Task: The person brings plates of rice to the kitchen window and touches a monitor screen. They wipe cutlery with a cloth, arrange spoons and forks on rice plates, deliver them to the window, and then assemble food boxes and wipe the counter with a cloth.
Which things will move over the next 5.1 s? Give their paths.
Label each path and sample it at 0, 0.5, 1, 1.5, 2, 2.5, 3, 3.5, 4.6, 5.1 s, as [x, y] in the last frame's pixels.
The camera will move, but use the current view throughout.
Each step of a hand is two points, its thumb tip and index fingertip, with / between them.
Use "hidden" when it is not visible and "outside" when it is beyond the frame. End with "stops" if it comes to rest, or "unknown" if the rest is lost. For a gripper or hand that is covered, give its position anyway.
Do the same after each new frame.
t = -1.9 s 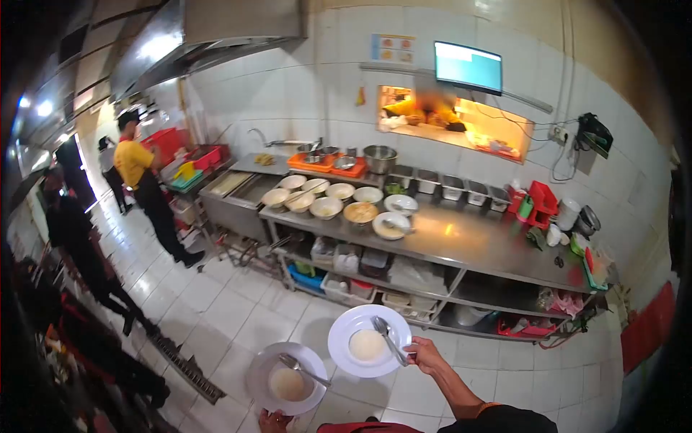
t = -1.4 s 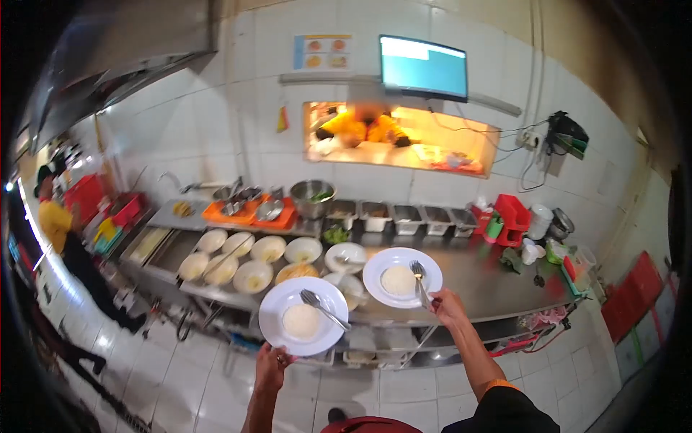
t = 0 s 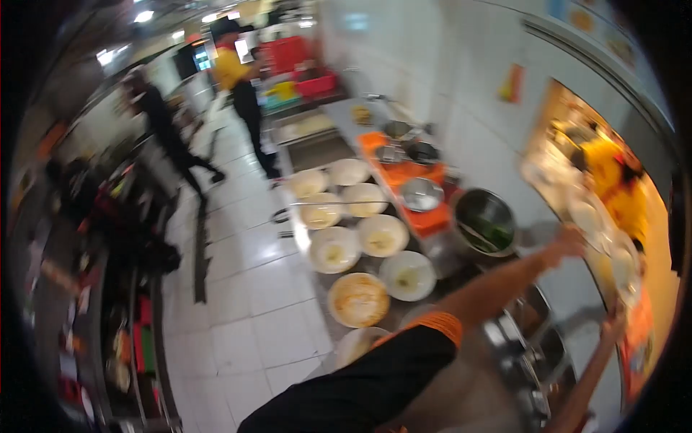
square white plate: [86, 300] [86, 300] [86, 300] [86, 300] [86, 300] [86, 300] [86, 300] [84, 300] [89, 249] [101, 236]
golden fried food strip: [82, 301] [82, 301] [82, 301] [82, 301] [82, 301] [82, 301] [79, 298] [80, 299] [87, 249] [99, 238]
left hand: [583, 251]/[580, 242] [302, 326]/[323, 328] [159, 357]/[168, 357] [136, 382]/[140, 381] [104, 358]/[107, 357] [78, 314]/[78, 314] [79, 306]/[79, 306] [85, 312]/[85, 312] [85, 268]/[87, 269] [84, 284]/[85, 285]
right hand: [613, 306]/[618, 299] [485, 336]/[484, 321] [212, 365]/[215, 359] [136, 303]/[136, 301] [89, 319]/[89, 319] [86, 290]/[85, 288] [84, 293]/[82, 292] [92, 291]/[92, 287] [100, 240]/[101, 241] [111, 227]/[111, 228]

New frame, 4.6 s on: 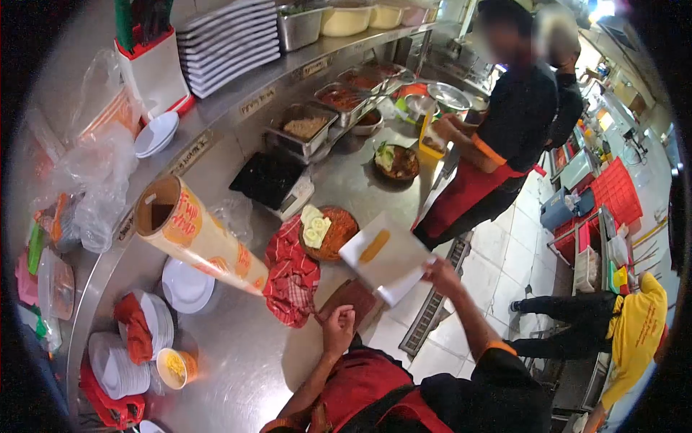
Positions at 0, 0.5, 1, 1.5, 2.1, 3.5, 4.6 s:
square white plate: [386, 258] [403, 217] [391, 217] stops
golden fried food strip: [374, 247] [390, 209] [380, 207] stops
red checked cloth: [291, 273] [291, 273] [291, 273] [275, 307] [262, 352] [261, 427] outside
left hand: [352, 313]/[350, 309] [320, 340]/[318, 337] [299, 359]/[295, 354] [265, 373]/[243, 364] [236, 388]/[236, 382] outside outside
right hand: [426, 264]/[422, 261] [434, 223]/[430, 221] [343, 283]/[339, 270] [256, 338]/[250, 329] [236, 364]/[233, 353] [313, 418]/[304, 414] outside

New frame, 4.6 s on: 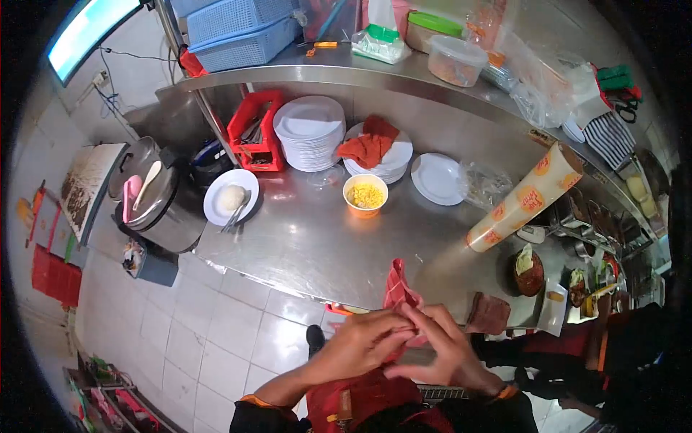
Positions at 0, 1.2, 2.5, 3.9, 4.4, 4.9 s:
red checked cloth: [401, 298] [437, 253] [416, 266] stops
empty round white plate: [439, 179] [439, 179] hidden [299, 195] [395, 153] [383, 145]
left hand: [402, 343]/[405, 328] [379, 275]/[392, 272] unknown
right hand: [410, 360]/[411, 322] [478, 340]/[477, 331] unknown

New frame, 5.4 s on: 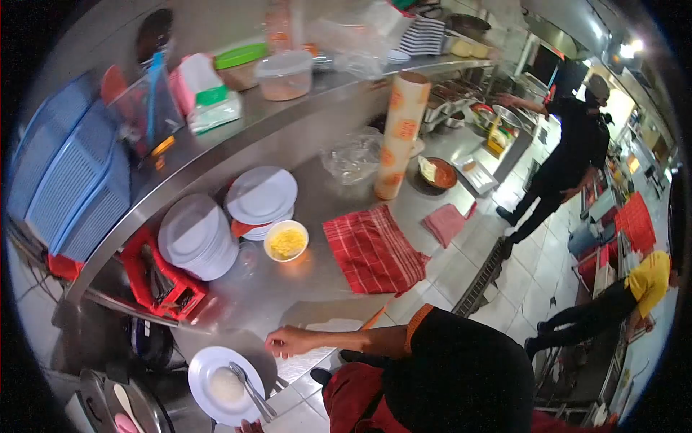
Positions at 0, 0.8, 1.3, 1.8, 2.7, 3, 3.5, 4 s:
white plate of rice with cutlery: [226, 385] outside hidden hidden hidden hidden hidden hidden
left hand: [240, 422]/[237, 415] outside unknown
right hand: [272, 348]/[268, 349] outside unknown

